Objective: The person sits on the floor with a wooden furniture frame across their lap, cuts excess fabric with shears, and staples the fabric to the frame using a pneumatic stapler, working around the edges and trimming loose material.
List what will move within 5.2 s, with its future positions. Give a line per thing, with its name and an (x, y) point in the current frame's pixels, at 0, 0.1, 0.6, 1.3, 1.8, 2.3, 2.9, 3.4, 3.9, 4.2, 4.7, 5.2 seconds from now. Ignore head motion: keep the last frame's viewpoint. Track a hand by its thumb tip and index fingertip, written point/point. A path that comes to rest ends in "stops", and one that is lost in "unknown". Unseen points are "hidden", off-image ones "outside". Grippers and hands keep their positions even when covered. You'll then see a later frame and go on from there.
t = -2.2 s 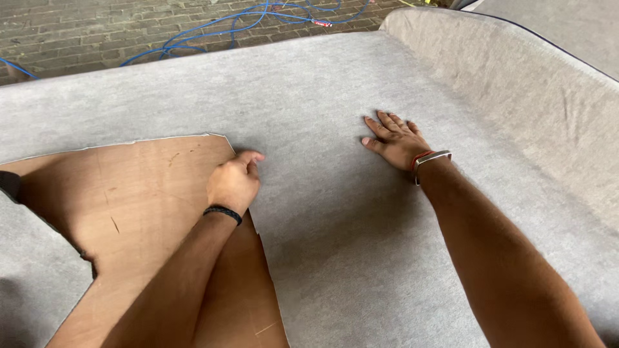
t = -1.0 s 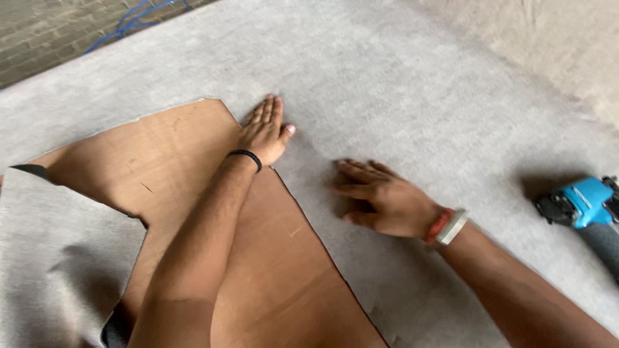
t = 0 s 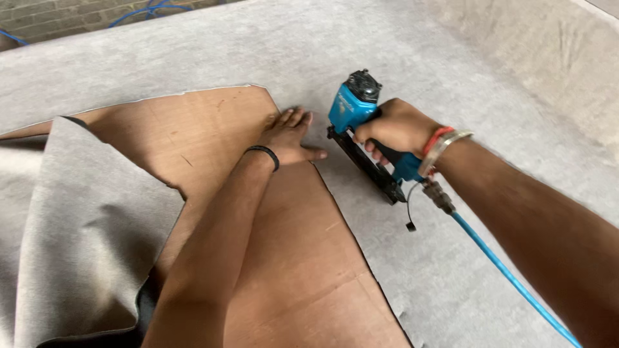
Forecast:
blue pneumatic stapler: (372, 137) (347, 125) (345, 143) (566, 248) (566, 248) (566, 248) (511, 228) (462, 321) (392, 234) (356, 184) (528, 233) outside
grey upholstery fabric sheet: (435, 106) (416, 86) (415, 103) (431, 195) (436, 170) (425, 151) (436, 235) (462, 207) (438, 218) stops
left hand: (325, 157)/(308, 110) (325, 159)/(303, 103) (322, 167)/(294, 95) (322, 203)/(337, 173) (343, 217)/(357, 204) (357, 220)/(358, 228) (335, 235)/(351, 243) (334, 232)/(352, 241) (293, 161)/(304, 175) (276, 153)/(286, 163) (276, 159)/(285, 168) (449, 276)/(463, 229)
right hand: (356, 139)/(364, 147) (334, 127)/(341, 133) (339, 150)/(349, 156) (465, 241)/(484, 210) (357, 250)/(360, 232) (385, 233)/(399, 190) (493, 260)/(546, 220) (444, 344)/(463, 347) (374, 234)/(392, 247) (342, 187)/(357, 195) (520, 249)/(539, 239) outside

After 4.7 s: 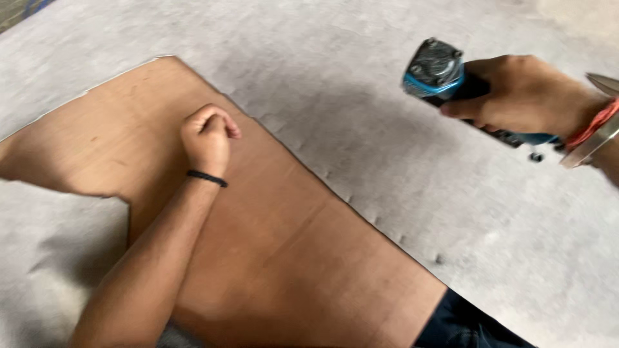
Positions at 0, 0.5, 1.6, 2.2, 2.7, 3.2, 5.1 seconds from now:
blue pneumatic stapler: (464, 95) outside outside stops
grey upholstery fabric sheet: (387, 116) (387, 116) (414, 112) (415, 114) (445, 108) (452, 105) (608, 190)
left hand: (218, 119)/(230, 125) (415, 166)/(415, 120) (476, 196)/(469, 152) (466, 187)/(466, 156) (464, 186)/(469, 156) (457, 179)/(461, 150) unknown
right hand: (462, 113)/(478, 99) (587, 210)/(601, 165) outside outside outside outside outside

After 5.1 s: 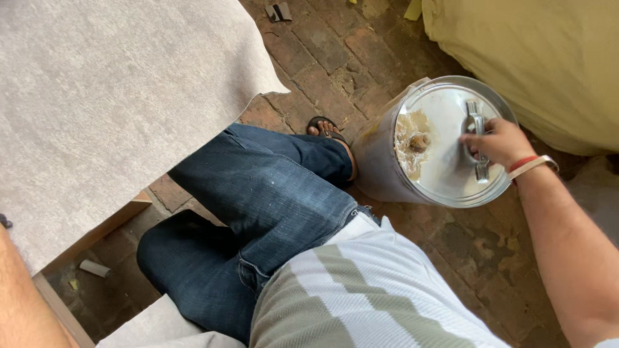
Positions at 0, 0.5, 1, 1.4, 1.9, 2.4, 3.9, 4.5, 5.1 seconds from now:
brass-handled shears: outside outside outside outside outside hidden (139, 178) (142, 178) (122, 177)
large metal can with lid handle: (437, 143) (514, 142) (458, 150) hidden hidden hidden hidden hidden hidden
grey upholstery fabric sheet: (111, 97) (111, 97) (111, 97) (111, 97) (111, 97) (111, 97) outside outside outside
right hand: (459, 141)/(476, 133) (554, 152)/(557, 153) (460, 35)/(463, 28) outside outside outside (171, 203)/(196, 199) (173, 199)/(199, 198) (155, 204)/(183, 198)

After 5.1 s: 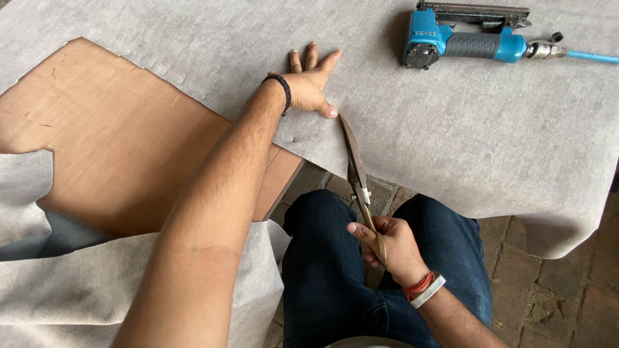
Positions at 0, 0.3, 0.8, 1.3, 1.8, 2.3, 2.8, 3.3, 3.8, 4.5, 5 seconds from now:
brass-handled shears: (362, 191) (362, 187) (361, 183) (399, 234) (589, 295) outside (602, 334) (589, 305) (527, 256) (491, 225) (448, 203)
grey upholstery fabric sheet: (387, 77) (388, 79) (384, 75) (381, 71) (374, 91) (383, 103) (416, 116) (408, 125) (408, 121) (404, 108) (396, 91)
narrow grey fabric strip: hidden hidden hidden hidden hidden hidden hidden hidden hidden (462, 237) (433, 225)
left hand: (336, 119)/(336, 49) (335, 121)/(336, 49) (334, 122)/(336, 50) (332, 123)/(335, 53) (489, 263)/(465, 218) (521, 227)/(502, 209) (539, 281)/(529, 278) (545, 290)/(541, 286) (540, 306)/(519, 297) (452, 223)/(452, 229) (448, 236)/(436, 242)
right hand: (352, 225)/(362, 241) (354, 219)/(364, 236) (352, 215)/(364, 232) (394, 270)/(404, 284) (532, 322)/(529, 328) outside outside outside (558, 312)/(566, 297) (520, 278)/(531, 271) (464, 248)/(481, 244)

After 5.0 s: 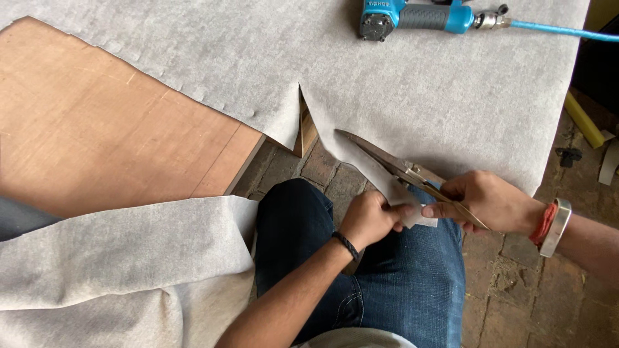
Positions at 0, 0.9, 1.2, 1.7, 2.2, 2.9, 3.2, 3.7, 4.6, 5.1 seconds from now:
blue pneumatic stapler: (418, 15) (418, 15) (418, 15) (418, 15) (418, 15) (418, 15) outside (397, 32) (328, 118) (328, 122)
brass-handled shears: (408, 172) (369, 163) (333, 211) (282, 174) (285, 165) (148, 123) (134, 133) stops
grey upholstery fabric sheet: (358, 68) (339, 44) (339, 44) (347, 55) (347, 55) (308, 6) (308, 6) (308, 6) (341, 19) (343, 29)
narrow grey fabric strip: (399, 198) (371, 224) (318, 176) stops
left hand: (411, 207)/(401, 214) (366, 234)/(349, 225) (298, 147)/(287, 143) (294, 143)/(304, 134) (306, 158)/(315, 151) (338, 211)/(335, 204) (266, 123)/(276, 94) (283, 81)/(280, 47) (282, 109)/(286, 53) (281, 110)/(284, 54)
right hand: (424, 215)/(441, 213) (383, 197)/(393, 200) (359, 240)/(350, 265) (276, 195)/(264, 218) (273, 187)/(278, 212) (178, 154)/(193, 146) (371, 26)/outside (365, 66)/(400, 20) (319, 143)/(321, 131) (320, 147)/(324, 134)

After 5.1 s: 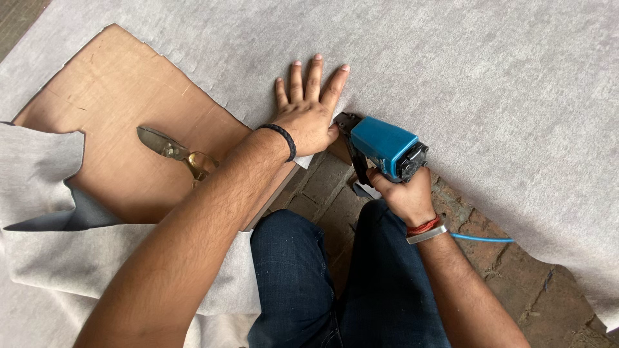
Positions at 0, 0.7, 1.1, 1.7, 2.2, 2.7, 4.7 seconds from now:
blue pneumatic stapler: (382, 153) (370, 160) (353, 180) (385, 223) (351, 182) (347, 187) (427, 50)
grey upholstery fabric sheet: (406, 63) (411, 91) (397, 99) (408, 97) (421, 100) (417, 109) (316, 37)
left hand: (331, 128)/(342, 65) (307, 154)/(307, 104) (303, 162)/(308, 102) (319, 128)/(290, 87) (303, 130)/(294, 91) (299, 139)/(296, 96) (391, 116)/(393, 114)
right hand: (371, 175)/(378, 159) (360, 183)/(367, 162) (346, 205)/(350, 185) (383, 214)/(379, 213) (367, 173)/(344, 172) (363, 182)/(363, 195) (401, 113)/(396, 73)

